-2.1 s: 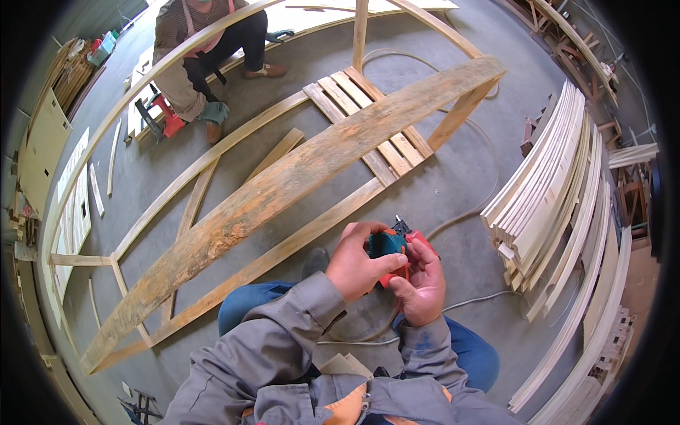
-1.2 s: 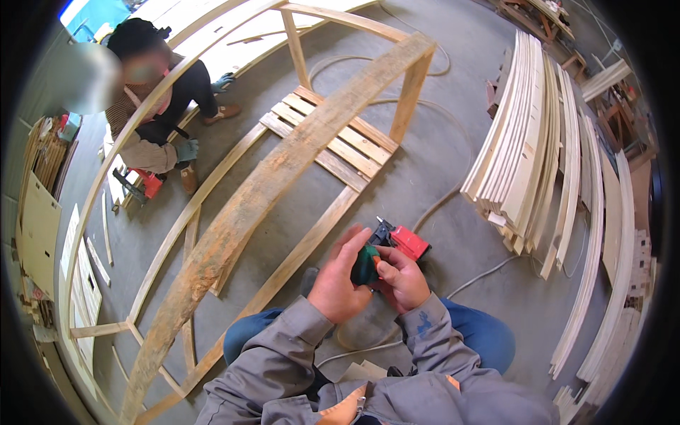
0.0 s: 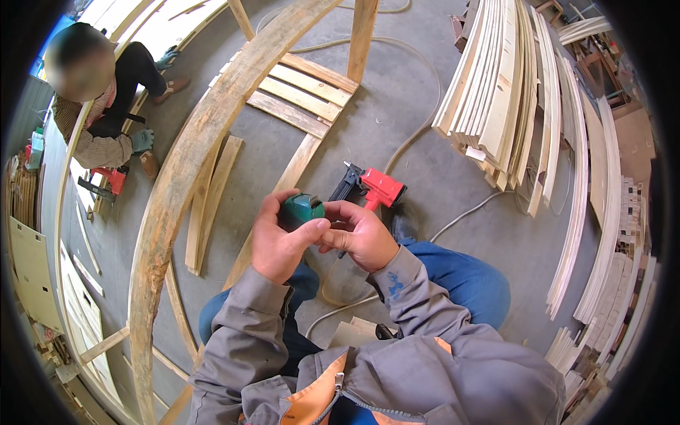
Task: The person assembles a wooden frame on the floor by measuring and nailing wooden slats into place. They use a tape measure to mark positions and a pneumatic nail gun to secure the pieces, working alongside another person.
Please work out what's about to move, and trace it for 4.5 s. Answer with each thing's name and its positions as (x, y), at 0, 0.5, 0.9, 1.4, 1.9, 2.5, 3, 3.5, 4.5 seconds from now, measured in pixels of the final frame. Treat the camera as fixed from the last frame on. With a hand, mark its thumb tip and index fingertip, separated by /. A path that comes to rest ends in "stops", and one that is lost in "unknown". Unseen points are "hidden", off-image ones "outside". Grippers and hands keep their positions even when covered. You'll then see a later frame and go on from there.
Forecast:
green tape measure: (301, 211) (315, 231) (321, 236) (332, 236) (330, 226) (346, 243) (339, 273) (345, 257) (267, 250)
left hand: (324, 223)/(300, 195) (320, 242)/(303, 226) (321, 243)/(320, 214) (337, 246)/(328, 203) (338, 238)/(324, 206) (361, 261)/(340, 219) (342, 265)/(359, 234) (371, 280)/(361, 224) (267, 223)/(270, 230)
right hand: (324, 235)/(316, 208) (339, 229)/(330, 216) (341, 234)/(333, 220) (343, 219)/(336, 211) (342, 234)/(339, 215) (355, 250)/(353, 237) (363, 288)/(345, 250) (351, 263)/(351, 239) (503, 169)/(499, 161)

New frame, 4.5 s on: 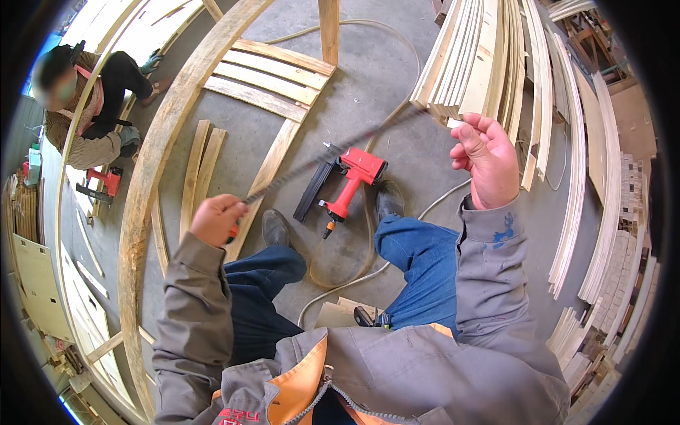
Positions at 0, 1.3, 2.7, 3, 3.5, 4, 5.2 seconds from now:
green tape measure: (229, 226) (255, 189) (259, 191) (260, 190) (261, 190) (263, 179) hidden
left hand: (240, 205)/(244, 211) (261, 176)/(262, 183) (268, 177)/(268, 185) (267, 176)/(268, 184) (268, 177)/(269, 184) (269, 164)/(272, 171) (215, 153)/(222, 156)
right hand: (464, 125)/(464, 120) (419, 162)/(427, 147) (399, 172)/(407, 158) (395, 176)/(402, 161) (397, 175)/(404, 161) (395, 173)/(401, 160) (403, 176)/(408, 161)

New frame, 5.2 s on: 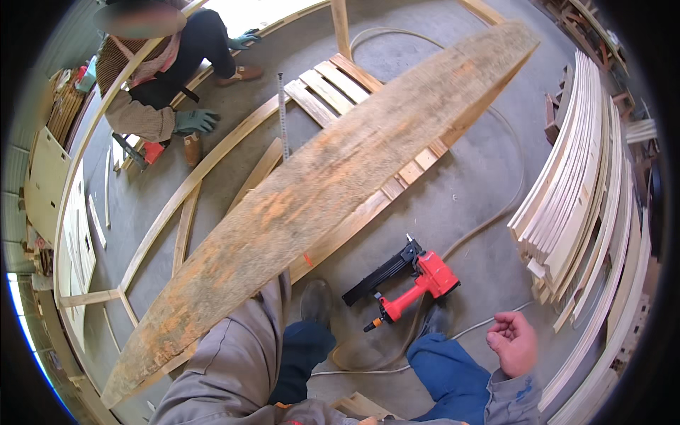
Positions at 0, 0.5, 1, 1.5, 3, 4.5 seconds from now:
green tape measure: hidden hidden (279, 181) (283, 123) hidden hidden
grey-stained wooden slat: (317, 110) (317, 110) (317, 110) (317, 110) (355, 146) (357, 147)
left hand: (284, 187)/(291, 195) (274, 185)/(281, 194) (264, 164)/(275, 169) (335, 194)/(326, 189) (390, 196)/(395, 175) (385, 196)/(385, 182)
right hand: (490, 336)/(498, 317) (486, 329)/(493, 312) (462, 317)/(467, 305) (415, 299)/(427, 302) (413, 295)/(415, 294) (408, 289)/(410, 287)

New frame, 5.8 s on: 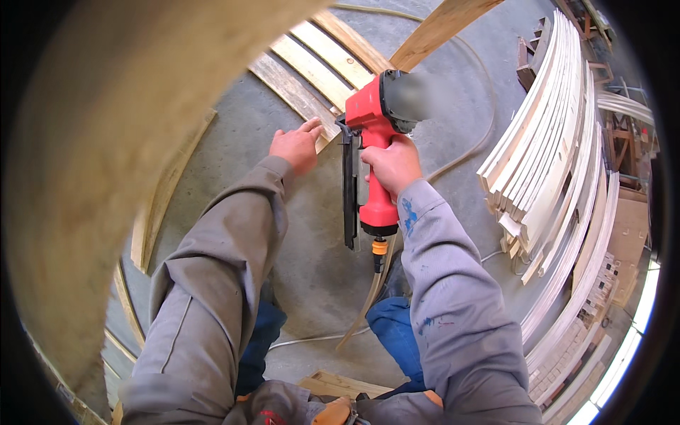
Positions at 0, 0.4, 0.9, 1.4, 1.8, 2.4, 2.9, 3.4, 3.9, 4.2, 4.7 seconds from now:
red pneumatic nail gun: (374, 133) (363, 136) (355, 132) (345, 135) (358, 143) (389, 238) (375, 239) (362, 221) (366, 225) (368, 233) (367, 235)
left hand: (305, 150)/(318, 129) (305, 150)/(318, 128) (306, 149)/(319, 128) (307, 151)/(317, 128) (305, 151)/(319, 128) (300, 151)/(315, 128) (285, 178)/(294, 159) (307, 275)/(315, 246) (365, 409)/(385, 390) (374, 418)/(395, 399) (380, 424)/(394, 407)
right hand: (367, 153)/(371, 142) (355, 156)/(358, 145) (345, 150)/(355, 122) (338, 153)/(355, 121) (346, 159)/(354, 142) (377, 249)/(377, 247) (358, 258)/(360, 250) (342, 242)/(363, 217) (349, 244)/(359, 224) (352, 245)/(364, 229) (351, 249)/(361, 234)

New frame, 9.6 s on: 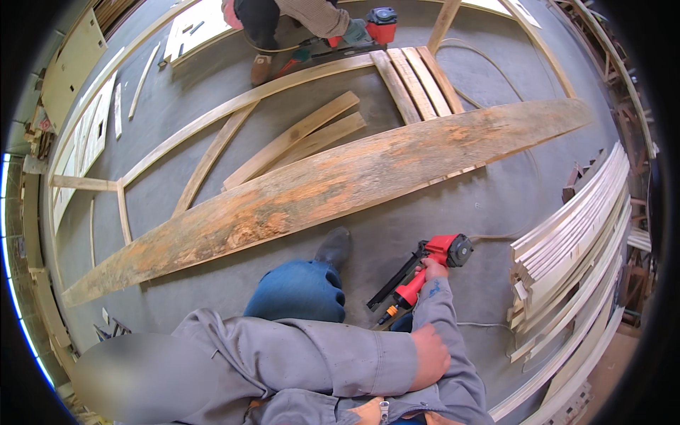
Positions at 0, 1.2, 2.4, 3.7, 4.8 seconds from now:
left hand: (432, 369)/(438, 357) (428, 367)/(437, 357) (422, 369)/(438, 358) (423, 350)/(440, 332) (399, 201)/(402, 165)
right hand: (424, 259)/(426, 257) (421, 259)/(421, 258) (420, 261)/(421, 260) (415, 271)/(413, 271) (425, 272)/(423, 271)

